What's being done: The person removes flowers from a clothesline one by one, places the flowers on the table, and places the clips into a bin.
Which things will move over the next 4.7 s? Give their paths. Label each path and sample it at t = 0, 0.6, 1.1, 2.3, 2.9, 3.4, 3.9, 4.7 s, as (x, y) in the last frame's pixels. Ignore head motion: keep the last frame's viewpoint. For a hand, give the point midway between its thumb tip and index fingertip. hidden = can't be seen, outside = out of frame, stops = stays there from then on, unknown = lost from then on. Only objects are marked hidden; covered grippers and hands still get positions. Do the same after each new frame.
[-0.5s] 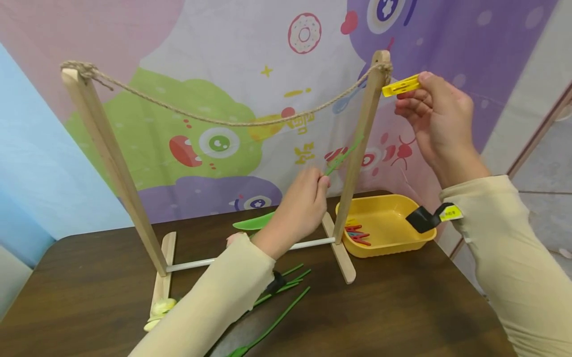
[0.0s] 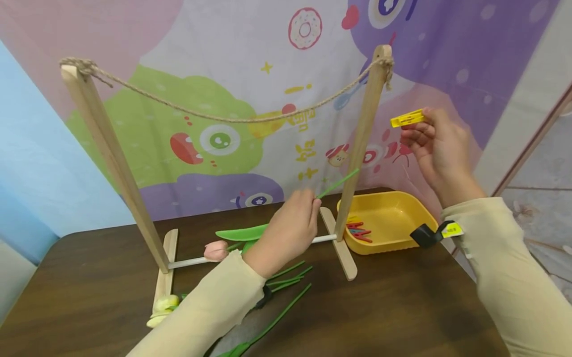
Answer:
pink tulip with green stem: (256, 234) (246, 257) (234, 272) (221, 309) stops
yellow clothespin: (408, 119) (399, 156) (393, 177) (387, 205) (383, 215) (374, 223) (367, 231) (365, 231)
left hand: (312, 207) (300, 232) (288, 249) (275, 286) (274, 293) stops
right hand: (410, 114) (399, 150) (393, 170) (388, 199) (383, 209) (369, 218) (365, 225) (368, 229)

